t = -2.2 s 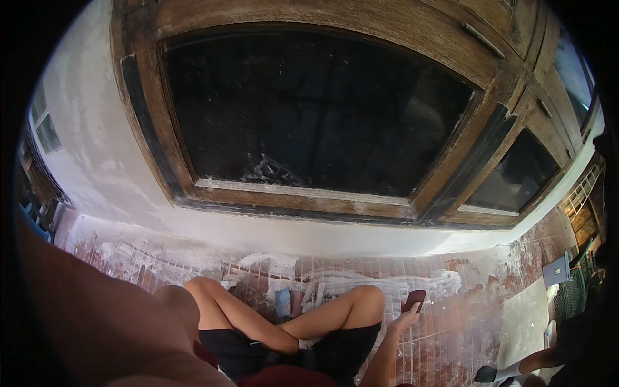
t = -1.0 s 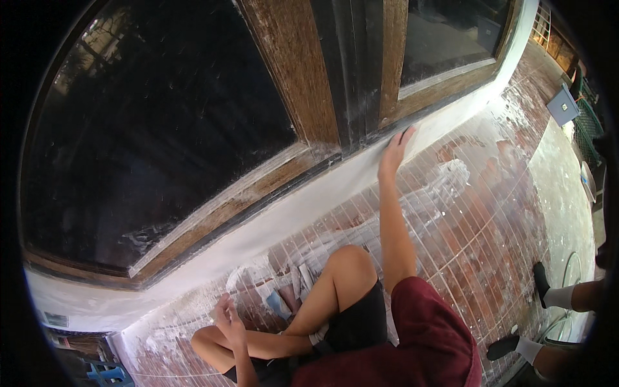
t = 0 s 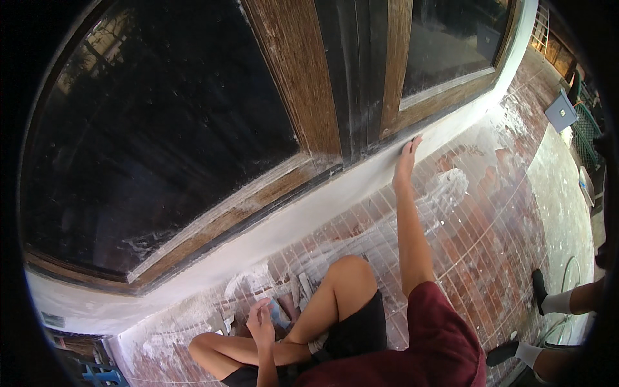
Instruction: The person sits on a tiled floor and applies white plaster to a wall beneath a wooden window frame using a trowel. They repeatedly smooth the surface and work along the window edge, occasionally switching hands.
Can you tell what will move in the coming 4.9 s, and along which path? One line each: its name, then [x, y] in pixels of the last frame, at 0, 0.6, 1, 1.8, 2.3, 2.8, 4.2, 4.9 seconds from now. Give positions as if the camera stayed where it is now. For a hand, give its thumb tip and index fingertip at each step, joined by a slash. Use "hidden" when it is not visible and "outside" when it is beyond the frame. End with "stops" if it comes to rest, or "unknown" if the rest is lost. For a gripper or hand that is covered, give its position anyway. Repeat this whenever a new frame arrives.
folded reddish-brown sandpaper: [412, 143] [405, 144] [414, 155] [381, 180] [386, 177] [294, 305] [382, 151] [378, 152]
left hand: [264, 306]/[265, 299] [272, 308]/[268, 298] [273, 311]/[269, 301] [279, 312]/[282, 306] [272, 315]/[275, 310] [272, 316]/[283, 298] [375, 166]/[393, 152] [369, 168]/[388, 154]
right hand: [408, 142]/[418, 137] [403, 142]/[414, 136] [410, 151]/[417, 149] [382, 187]/[384, 184] [378, 179]/[384, 171] [302, 299]/[290, 290] [458, 276]/[468, 269] [457, 277]/[467, 269]

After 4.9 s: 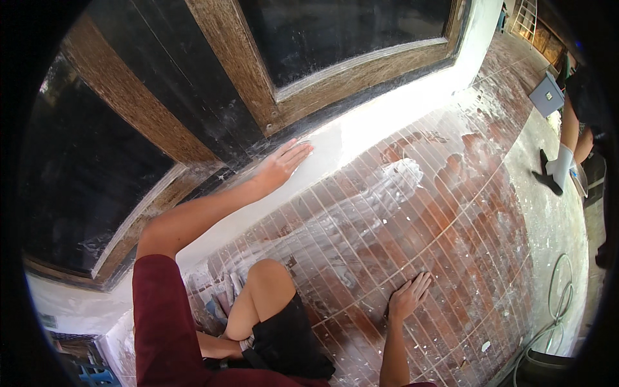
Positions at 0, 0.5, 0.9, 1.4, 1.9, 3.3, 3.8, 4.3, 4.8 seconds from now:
folded reddish-brown sandpaper: [300, 148] [331, 130] [280, 173] hidden hidden [155, 304] [119, 310] [112, 288] [115, 284]
left hand: [291, 166]/[311, 149] [322, 148]/[341, 132] [271, 188]/[292, 173] [326, 147]/[346, 129] [328, 168]/[345, 157] [160, 308]/[152, 295] [116, 307]/[114, 309] [108, 286]/[108, 289] [112, 284]/[112, 286]
right hand: [411, 281]/[424, 273] [412, 281]/[424, 272] [411, 281]/[424, 272] [411, 282]/[425, 272] [412, 282]/[425, 272] [405, 252]/[414, 243] [263, 249]/[261, 238] [293, 255]/[291, 245] [252, 264]/[250, 255]

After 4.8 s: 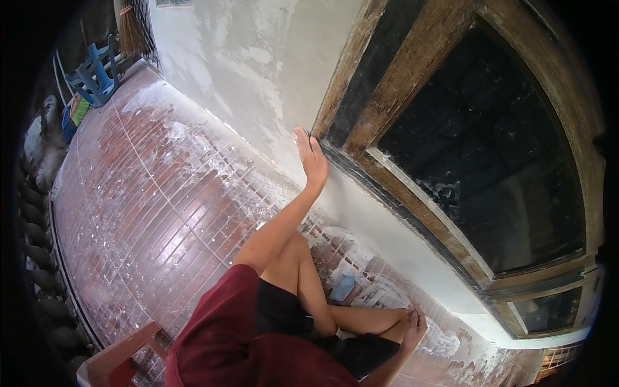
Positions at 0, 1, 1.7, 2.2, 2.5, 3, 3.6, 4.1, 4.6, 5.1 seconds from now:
folded reddish-brown sandpaper: [308, 138] [289, 144] [354, 262] [368, 254] [386, 241] [335, 98] [331, 12] outside outside outside
left hand: [310, 137]/[296, 128] [289, 142]/[288, 136] [354, 257]/[357, 257] [361, 239]/[366, 230] [357, 249]/[371, 244] [225, 291]/[216, 278] unknown
right hand: [417, 314]/[416, 306] [401, 309]/[400, 304] [363, 275]/[361, 265] [370, 256]/[376, 244] [384, 243]/[393, 232] [343, 125]/[332, 102] [344, 19]/[321, 7] outside outside outside

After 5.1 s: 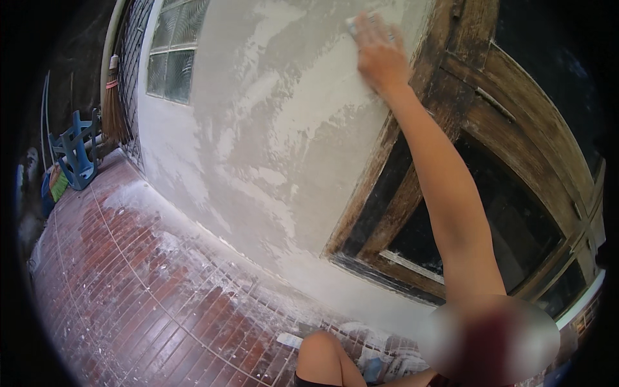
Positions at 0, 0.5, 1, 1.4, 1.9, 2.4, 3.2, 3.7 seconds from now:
folded reddish-brown sandpaper: [363, 30] [351, 45] [305, 129] [335, 64] [292, 178] [295, 105] [278, 258] [273, 295]
right hand: [366, 44]/[351, 23] [363, 62]/[337, 46] [325, 134]/[297, 128] [344, 87]/[325, 64] [310, 178]/[286, 176] [316, 121]/[291, 103] [294, 269]/[278, 265] [292, 314]/[285, 310]

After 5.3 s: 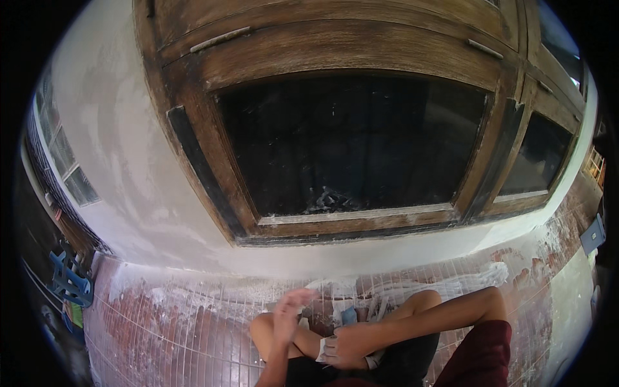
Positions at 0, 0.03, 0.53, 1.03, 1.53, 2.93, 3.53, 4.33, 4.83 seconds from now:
folded reddish-brown sandpaper: [324, 350] [326, 349] [338, 334] [347, 339] [328, 339] [134, 165] [182, 186] [190, 227] [184, 230]
left hand: [292, 300]/[299, 293] [308, 302]/[316, 294] [307, 317]/[326, 295] [330, 337]/[350, 317] [289, 303]/[318, 281] [137, 179]/[131, 162] [194, 187]/[177, 179] [197, 226]/[186, 223] [155, 171]/[147, 171]
right hand: [340, 358]/[331, 354] [341, 358]/[332, 354] [351, 342]/[335, 338] [356, 335]/[350, 327] [323, 335]/[327, 327] [350, 285]/[345, 286] [363, 295]/[359, 298] [364, 309]/[359, 308] [376, 308]/[371, 307]

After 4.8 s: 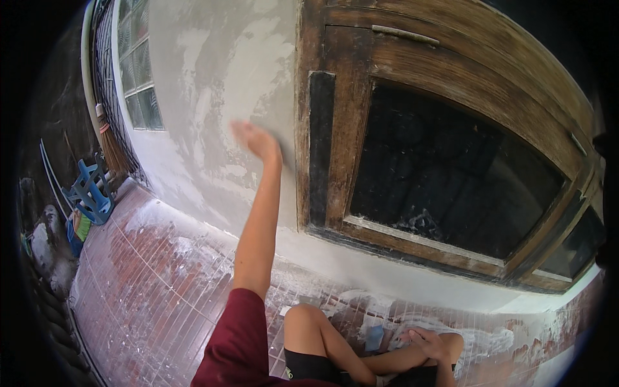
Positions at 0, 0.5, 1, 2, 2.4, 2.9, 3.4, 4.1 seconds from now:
folded reddish-brown sandpaper: [247, 195] [238, 195] [241, 157] [268, 28] [227, 187] [270, 89] [264, 249] [340, 317]
left hand: [246, 125]/[235, 121] [243, 192]/[235, 190] [240, 80]/[229, 71] [277, 35]/[266, 16] [228, 181]/[226, 183] [279, 104]/[268, 84] [266, 250]/[262, 241] [337, 319]/[341, 316]
right hand: [411, 333]/[404, 331] [403, 338]/[398, 336] [402, 341]/[398, 336] [396, 337]/[391, 332] [401, 341]/[398, 337] [387, 338]/[384, 333] [387, 340]/[383, 336] [342, 322]/[338, 308]

